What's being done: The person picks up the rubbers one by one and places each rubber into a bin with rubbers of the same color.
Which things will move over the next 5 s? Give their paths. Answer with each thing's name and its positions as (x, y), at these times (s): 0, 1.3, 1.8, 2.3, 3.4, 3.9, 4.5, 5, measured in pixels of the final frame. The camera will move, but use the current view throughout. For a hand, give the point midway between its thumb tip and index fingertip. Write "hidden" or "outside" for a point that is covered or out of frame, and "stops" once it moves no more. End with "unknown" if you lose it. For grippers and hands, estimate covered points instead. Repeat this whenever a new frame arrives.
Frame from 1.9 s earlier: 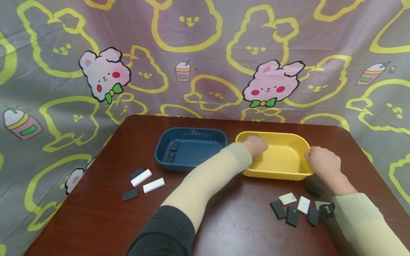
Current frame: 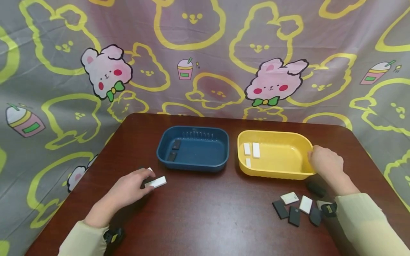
white rectangular rubber: (156, 183) (159, 187) (159, 187) (167, 191) (258, 160) (264, 164) (261, 164) (261, 165)
left hand: (153, 184) (158, 188) (160, 189) (168, 192) (261, 161) (261, 162) (261, 165) (261, 166)

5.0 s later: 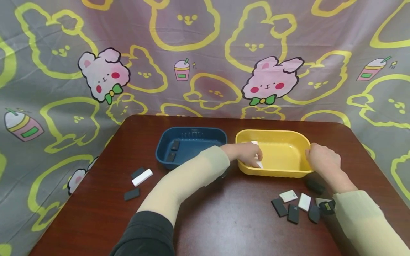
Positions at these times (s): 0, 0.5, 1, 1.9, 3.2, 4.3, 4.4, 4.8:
left hand: (259, 165) (258, 165) (257, 164) (257, 164) (167, 144) (135, 172) stops
right hand: (311, 154) (310, 154) (310, 154) (310, 154) (298, 143) (212, 169) (211, 168) (212, 165)

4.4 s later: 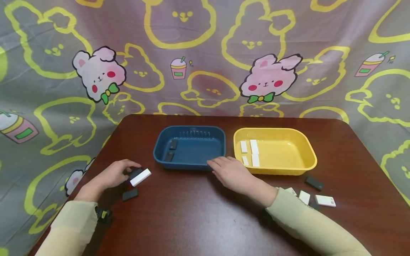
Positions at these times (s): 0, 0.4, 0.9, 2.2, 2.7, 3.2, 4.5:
black rectangular rubber: (135, 173) (134, 173) (133, 173) (133, 163) (144, 139) (174, 130) (184, 146)
left hand: (133, 173) (132, 175) (132, 176) (132, 164) (143, 142) (175, 132) (184, 146)

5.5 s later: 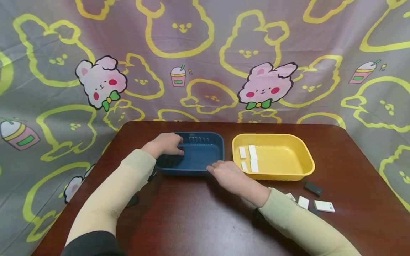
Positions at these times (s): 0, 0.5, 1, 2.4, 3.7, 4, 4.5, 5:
white rectangular rubber: (140, 184) (140, 184) (140, 184) (141, 185) (138, 180) (135, 172) (147, 157) (186, 144)
left hand: (182, 149) (160, 145) (142, 173) (142, 186) (139, 181) (135, 172) (148, 158) (187, 146)
right hand: (211, 171) (212, 171) (211, 171) (211, 171) (212, 172) (217, 167) (281, 147) (309, 147)

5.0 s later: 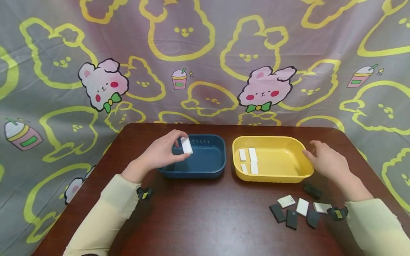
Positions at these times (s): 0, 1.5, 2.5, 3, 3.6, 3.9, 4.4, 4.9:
white rectangular rubber: (186, 146) (263, 152) hidden hidden (262, 156) stops
left hand: (188, 147) (267, 149) (265, 159) (264, 158) (228, 156) (184, 163) (140, 178) (131, 192)
right hand: (309, 149) (307, 158) stops

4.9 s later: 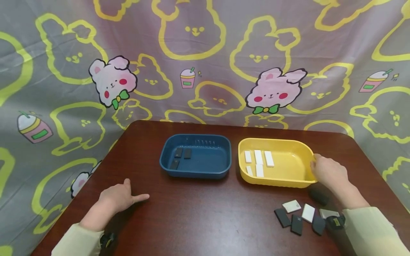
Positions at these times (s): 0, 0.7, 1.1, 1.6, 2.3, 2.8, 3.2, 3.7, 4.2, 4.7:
black rectangular rubber: (136, 198) (139, 195) (136, 183) (161, 159) (182, 158) (187, 161) stops
left hand: (136, 189) (138, 193) (138, 184) (162, 162) (184, 160) (188, 164) (188, 166) (188, 167) (188, 164) (213, 155)
right hand: (315, 163) (315, 163) (314, 158) (262, 158) (220, 175) (223, 171) (222, 171) (222, 172) (222, 172) (269, 155)

